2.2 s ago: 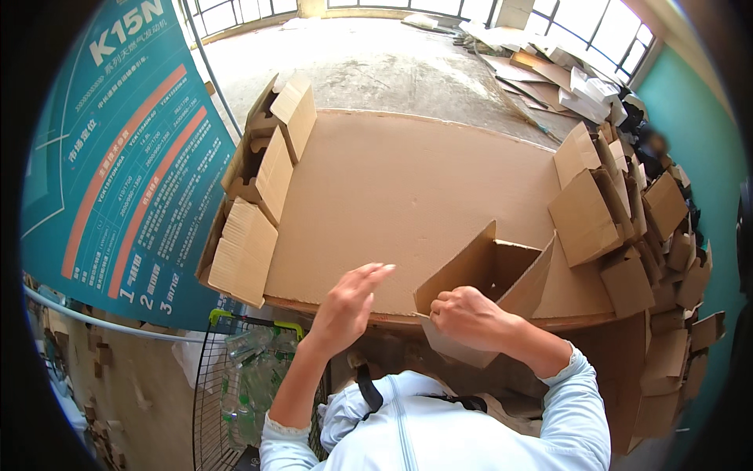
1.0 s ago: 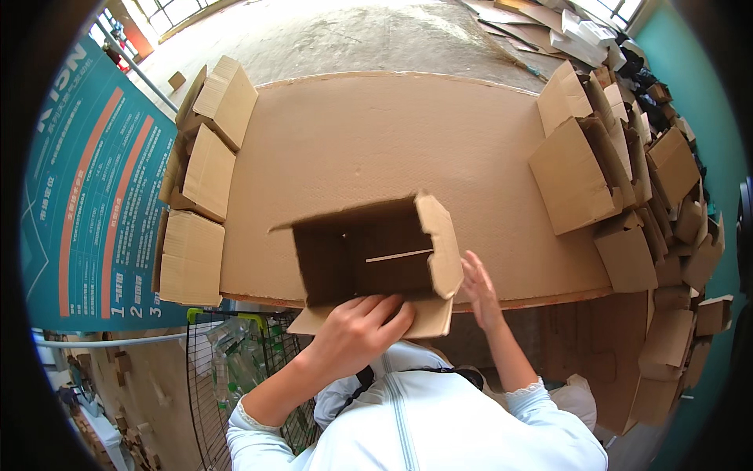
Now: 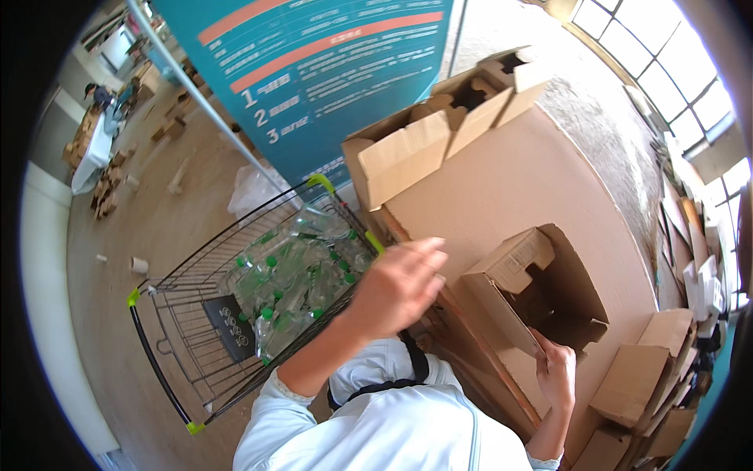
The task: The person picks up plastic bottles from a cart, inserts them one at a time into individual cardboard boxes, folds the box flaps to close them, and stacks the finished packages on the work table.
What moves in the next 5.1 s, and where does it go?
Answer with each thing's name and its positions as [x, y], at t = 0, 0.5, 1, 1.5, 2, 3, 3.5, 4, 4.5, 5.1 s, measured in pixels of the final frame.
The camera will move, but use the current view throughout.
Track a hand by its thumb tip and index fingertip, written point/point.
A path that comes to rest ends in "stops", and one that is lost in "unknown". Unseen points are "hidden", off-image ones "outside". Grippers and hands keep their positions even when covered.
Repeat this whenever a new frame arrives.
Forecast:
brown cardboard box: [535, 292] [512, 282] [517, 282] [510, 276] [490, 264] [519, 261] [519, 258] [513, 269] [510, 265] [504, 265]
clear bottle with green cap: hidden hidden [290, 283] [505, 185] [487, 265] [518, 270] stops
clear bottle with green cap: hidden hidden hidden hidden hidden hidden hidden [304, 253] [298, 166] [497, 287]
left hand: [431, 279]/[436, 255] [329, 296]/[310, 285] [294, 281]/[294, 278] [497, 288]/[532, 183] [464, 265]/[478, 247] [303, 231]/[298, 221] [299, 273]/[289, 261] [305, 271]/[290, 249] [299, 180]/[278, 125] [473, 288]/[489, 280]
right hand: [541, 356]/[532, 332] [522, 344]/[516, 324] [510, 346]/[514, 318] [504, 341]/[504, 319] [498, 330]/[499, 328] [534, 331]/[529, 309] [533, 340]/[531, 311] [516, 340]/[522, 312] [511, 325]/[515, 306] [508, 342]/[516, 320]

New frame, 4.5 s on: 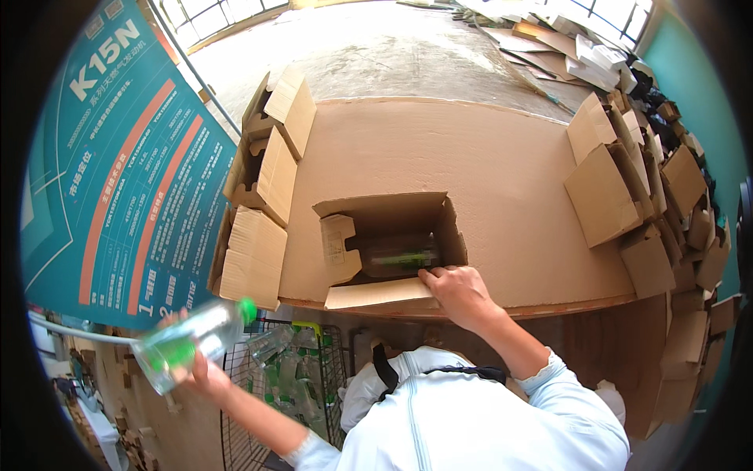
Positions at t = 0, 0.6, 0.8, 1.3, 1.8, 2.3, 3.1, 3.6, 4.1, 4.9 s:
brown cardboard box: [392, 250] [385, 256] [387, 248] [389, 238] [390, 240] [387, 247] [360, 219] [347, 160] [337, 113] [335, 101]
clear bottle with green cap: [192, 343] [407, 268] [413, 264] [402, 262] hidden hidden hidden hidden hidden hidden
left hand: [199, 351]/[163, 328] [387, 290]/[399, 268] [396, 285]/[405, 259] [350, 289]/[333, 256] [355, 248]/[331, 188] [368, 284]/[372, 209] [363, 284]/[348, 228] [366, 198]/[334, 165] [352, 139]/[326, 116] [349, 127]/[325, 100]
right hand: [437, 288]/[426, 273] [446, 302]/[433, 284] [448, 296]/[435, 277] [458, 271]/[460, 243] [427, 215]/[430, 162] [428, 259]/[438, 216] [401, 231]/[412, 189] [379, 209]/[382, 170] [437, 273]/[437, 248] [435, 270]/[433, 249]

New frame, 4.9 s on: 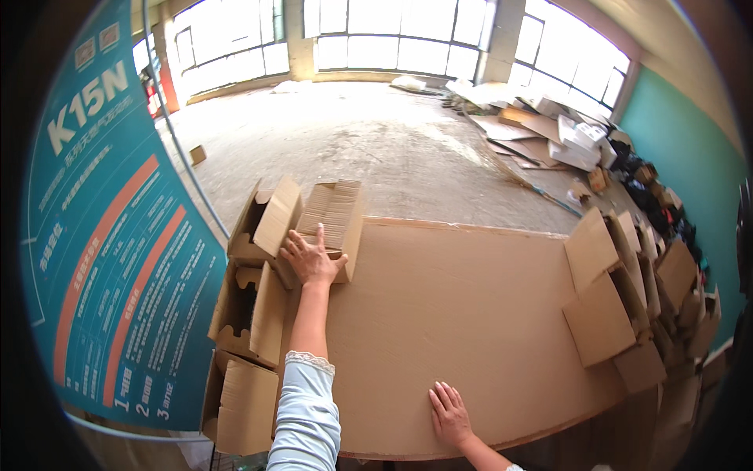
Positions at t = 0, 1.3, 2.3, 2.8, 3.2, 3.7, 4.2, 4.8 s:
brown cardboard box: [605, 316] [611, 313] [399, 427] [418, 436] [416, 435] [423, 442] [414, 455] [419, 436]
clear bottle with green cap: hidden hidden hidden outside outside outside [445, 458] [446, 454]
left hand: [343, 258]/[318, 224] [427, 430]/[420, 416] outside outside outside outside [393, 453]/[405, 423] [416, 425]/[415, 416]
right hand: [433, 410]/[432, 392] [600, 330]/[606, 325] [444, 459]/[439, 451] outside [465, 466]/[460, 466] [463, 466]/[464, 465] outside [454, 469]/[450, 469]

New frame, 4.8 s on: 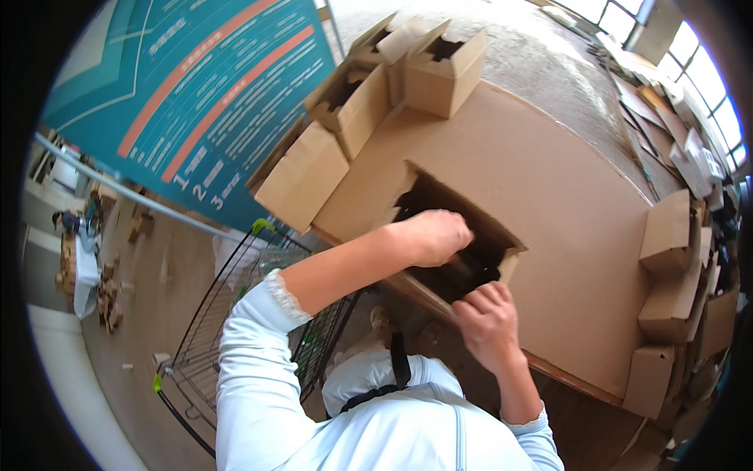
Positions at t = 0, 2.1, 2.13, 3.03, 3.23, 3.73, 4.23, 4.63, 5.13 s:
brown cardboard box: [449, 241] [452, 251] [455, 252] [451, 248] [454, 250] [442, 249] [447, 261] [417, 202] [408, 173]
clear bottle with green cap: hidden [306, 184] [368, 179] [427, 276] [434, 270] hidden hidden hidden hidden
left hand: [448, 254]/[451, 245] [310, 254]/[340, 152] [372, 249]/[385, 145] [424, 272]/[440, 258] [406, 253]/[415, 197] [414, 239]/[412, 163] [399, 276]/[446, 213] [396, 261]/[389, 197] [415, 241]/[389, 188]
right hand: [458, 319]/[455, 313] [453, 312]/[454, 309] [453, 312]/[454, 308] [445, 315]/[447, 304] [462, 317]/[497, 294] [492, 251]/[525, 224] [466, 324]/[502, 280] [481, 212]/[469, 169] [446, 207]/[477, 188]

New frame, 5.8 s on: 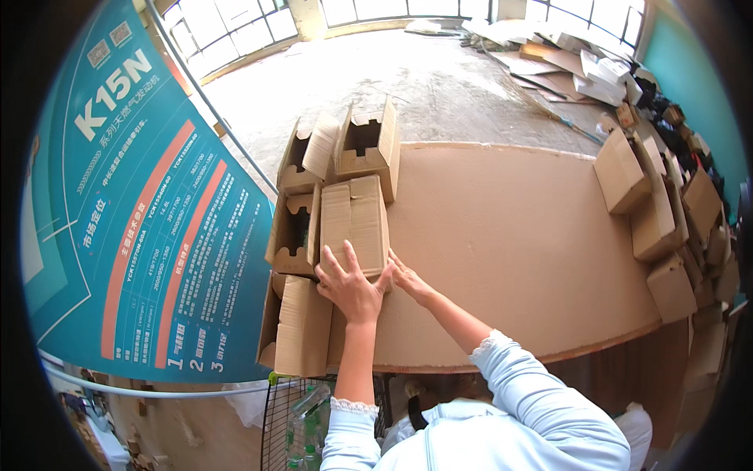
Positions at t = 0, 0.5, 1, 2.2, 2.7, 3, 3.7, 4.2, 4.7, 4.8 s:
brown cardboard box: [622, 171] [622, 171] [622, 171] [589, 211] [468, 291] [477, 329] [462, 363] [487, 337] [484, 330] [483, 331]
clear bottle with green cap: hidden hidden hidden hidden hidden [306, 442] outside [475, 324] [455, 323] [458, 319]
left hand: [391, 264]/[345, 244] [375, 255]/[339, 236] [372, 317]/[352, 293] [348, 454]/[346, 450] [335, 467]/[315, 464] [328, 460]/[307, 458] outside/[234, 468] [484, 360]/[474, 314] [451, 315]/[449, 309] [453, 314]/[453, 308]
right hand: [389, 261]/[389, 250] [509, 303]/[510, 288] [629, 189]/[641, 180] [588, 200]/[586, 201] [551, 321]/[549, 322] [567, 342]/[564, 329] [526, 379]/[499, 372] [533, 360]/[528, 341] [522, 361]/[523, 346] [523, 360]/[522, 347]

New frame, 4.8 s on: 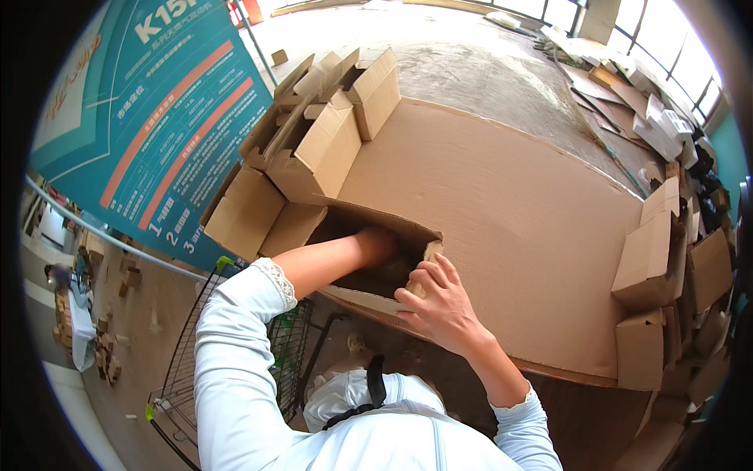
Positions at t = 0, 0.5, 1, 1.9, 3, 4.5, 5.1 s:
brown cardboard box: [365, 257] [377, 255] [392, 260] [382, 264] [369, 261] [371, 257] [385, 267]
clear bottle with green cap: [388, 266] [358, 256] [358, 256] [358, 256] hidden hidden hidden
clear bottle with green cap: hidden hidden hidden [249, 318] [380, 276] hidden hidden
left hand: [381, 256]/[384, 252] [235, 243]/[249, 226] [255, 313]/[249, 305] [251, 333]/[240, 328] [348, 293]/[378, 264] [341, 251]/[338, 207] [334, 294]/[374, 229]
right hand: [401, 314]/[400, 294] [427, 313]/[431, 305] [451, 326]/[454, 314] [429, 329]/[433, 322] [403, 319]/[411, 316] [408, 261]/[435, 219] [416, 324]/[422, 265]

